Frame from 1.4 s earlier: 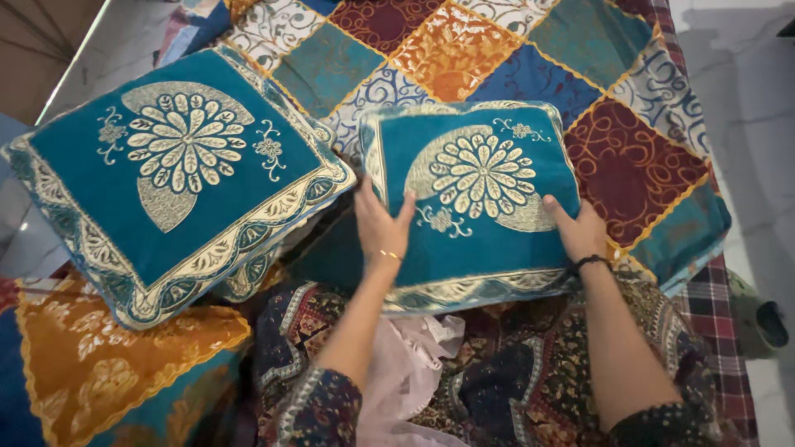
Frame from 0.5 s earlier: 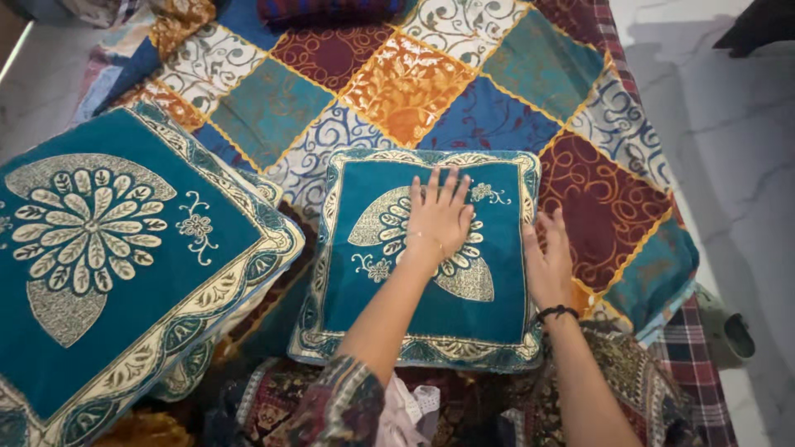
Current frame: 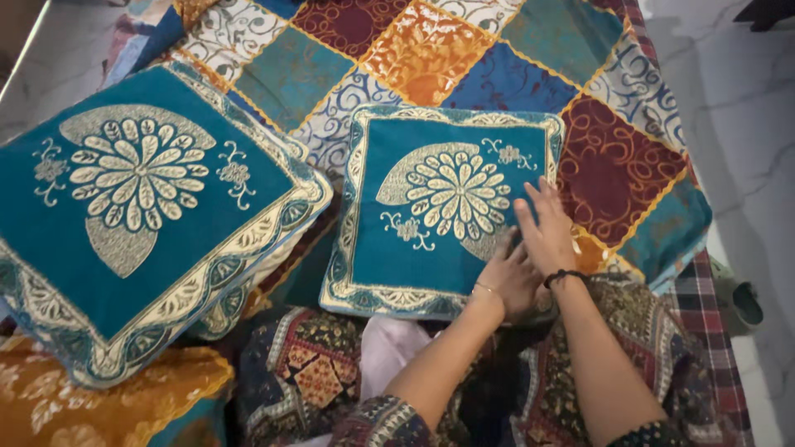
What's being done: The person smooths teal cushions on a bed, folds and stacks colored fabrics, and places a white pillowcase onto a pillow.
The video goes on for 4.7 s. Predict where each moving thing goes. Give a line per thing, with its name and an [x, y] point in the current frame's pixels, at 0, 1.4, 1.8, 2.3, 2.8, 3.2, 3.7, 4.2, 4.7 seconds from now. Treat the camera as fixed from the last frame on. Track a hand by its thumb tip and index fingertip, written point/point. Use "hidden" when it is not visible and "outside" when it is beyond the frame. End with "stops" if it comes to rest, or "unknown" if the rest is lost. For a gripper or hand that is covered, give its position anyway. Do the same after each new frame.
left hand: [546, 292]/[551, 257] [381, 226]/[362, 204] [386, 234]/[368, 202] [499, 211]/[475, 168] [486, 163]/[464, 127] [482, 212]/[473, 172] [487, 224]/[473, 188] [494, 251]/[480, 210] [460, 190]/[438, 154]
right hand: [524, 204]/[532, 185] [414, 243]/[452, 198] [484, 230]/[541, 204] [498, 235]/[541, 215] [498, 239]/[535, 221] [447, 165]/[464, 144] [504, 166]/[528, 136] [531, 224]/[544, 201] [533, 219]/[545, 201]

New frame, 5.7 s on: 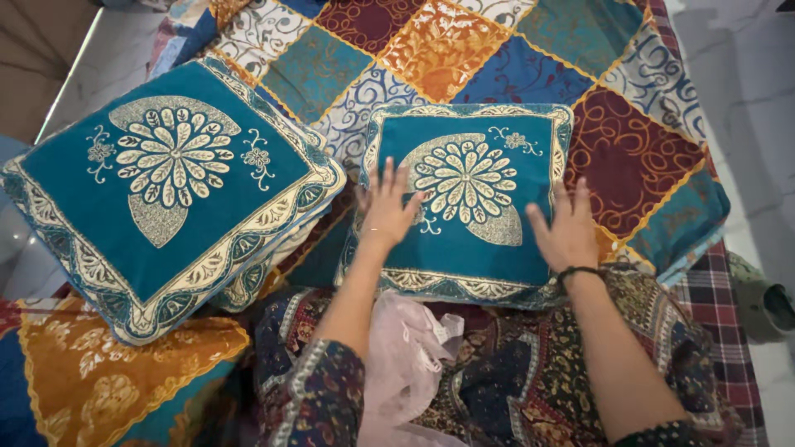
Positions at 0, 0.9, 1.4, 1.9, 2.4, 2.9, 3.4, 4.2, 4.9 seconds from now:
left hand: [425, 193]/[408, 162] [558, 294]/[560, 256] [476, 172]/[452, 135] [560, 260]/[566, 215] [538, 314]/[561, 280] [548, 294]/[560, 271] [475, 263]/[482, 236] [418, 228]/[393, 195] [417, 224]/[393, 197]
right hand: [540, 202]/[559, 186] [546, 197]/[544, 193] [529, 200]/[542, 186] [552, 189]/[553, 193] [545, 194]/[554, 190] [542, 197]/[545, 212] [537, 206]/[565, 172] [439, 182]/[469, 142] [428, 148]/[446, 117]

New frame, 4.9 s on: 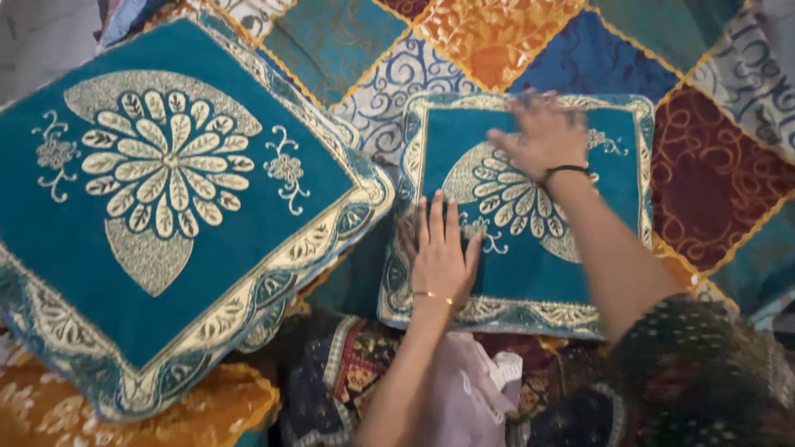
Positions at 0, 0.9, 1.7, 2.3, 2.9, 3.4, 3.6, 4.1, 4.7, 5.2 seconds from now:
teal cushion with cream floral embroidery: [527, 205] [527, 205] [527, 205] [527, 205] [527, 205] [527, 205] [527, 205] [527, 205] [527, 205] [544, 201]
left hand: [479, 236]/[449, 200] [504, 203]/[471, 167] [544, 277]/[530, 232] [567, 275]/[513, 242] [531, 182]/[510, 144] [612, 183]/[588, 135] [641, 239]/[655, 195] [622, 210]/[641, 168] [519, 272]/[494, 221] [465, 256]/[403, 218]
right hand: [490, 138]/[509, 99] [548, 248]/[572, 200] [558, 262]/[572, 216] [578, 232]/[617, 200] [587, 225]/[617, 193] [635, 192]/[632, 199] [654, 190]/[646, 193] [635, 193]/[650, 174] [595, 213]/[626, 174] [586, 208]/[651, 189]

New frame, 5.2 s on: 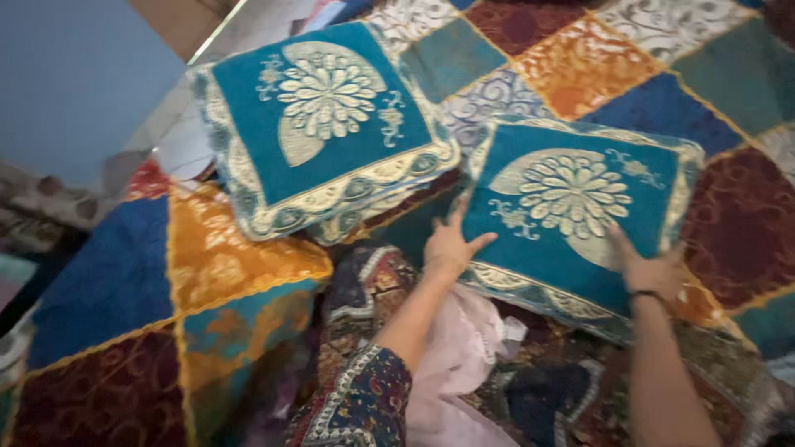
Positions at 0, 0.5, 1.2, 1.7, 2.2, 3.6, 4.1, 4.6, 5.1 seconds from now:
teal cushion with cream floral embroidery: [569, 214] [493, 116] [253, 95] [323, 90] stops
left hand: [491, 236]/[453, 197] [410, 169]/[374, 120] [265, 159]/[231, 118] [396, 128]/[374, 80] [401, 123]/[370, 71] [648, 297]/[660, 263] [634, 293]/[660, 246] [609, 266]/[616, 237] [420, 51]/[395, 13]
right hand: [607, 235]/[676, 242] [599, 160]/[650, 132] [350, 125]/[369, 71] [465, 161]/[471, 113] [572, 260]/[601, 237] [749, 272]/outside [689, 272]/[731, 254] [674, 270]/[702, 244] [649, 251]/[678, 218]

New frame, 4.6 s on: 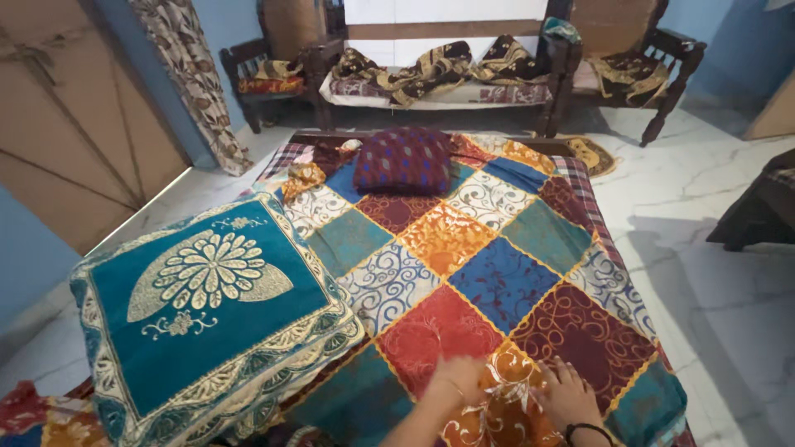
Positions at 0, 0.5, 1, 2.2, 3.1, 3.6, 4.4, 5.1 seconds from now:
left hand: [482, 399]/[481, 371] [292, 253]/[270, 230] [273, 274]/[249, 249] [332, 245]/[322, 210] [303, 305]/[274, 271] [314, 315]/[274, 270] [316, 335]/[286, 291] [280, 281]/[258, 255]
right hand: [533, 389]/[543, 361] [510, 377]/[518, 344] [476, 359]/[483, 328] [583, 172]/[617, 115] [478, 414]/[493, 382] [471, 415]/[489, 383] [478, 430]/[489, 396] [475, 399]/[490, 366]

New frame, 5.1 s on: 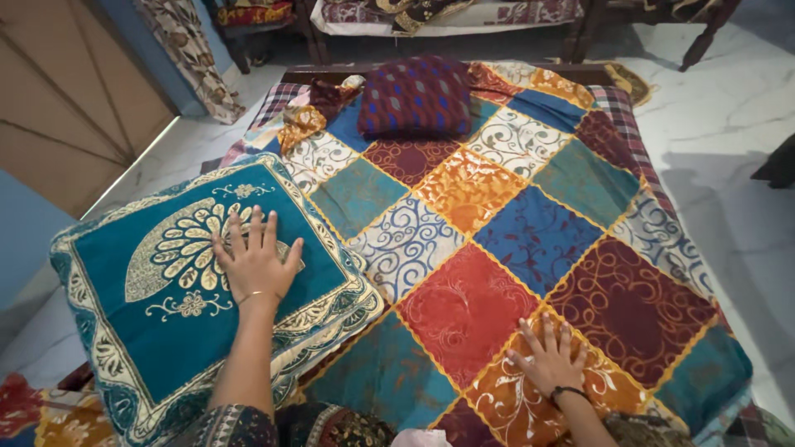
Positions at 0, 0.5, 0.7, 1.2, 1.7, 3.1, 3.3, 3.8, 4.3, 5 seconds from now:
left hand: [298, 241]/[270, 213] [307, 238]/[290, 212] [320, 236]/[307, 207] [439, 177]/[436, 122] [459, 172]/[453, 113] [260, 317]/[214, 246] [243, 319]/[197, 249] [239, 285]/[215, 244] [232, 291]/[209, 233] [340, 233]/[345, 225]
right hand: [509, 354]/[523, 320] [519, 351]/[531, 319] [560, 319]/[569, 282] [730, 214]/[750, 169] outside outside outside outside outside outside

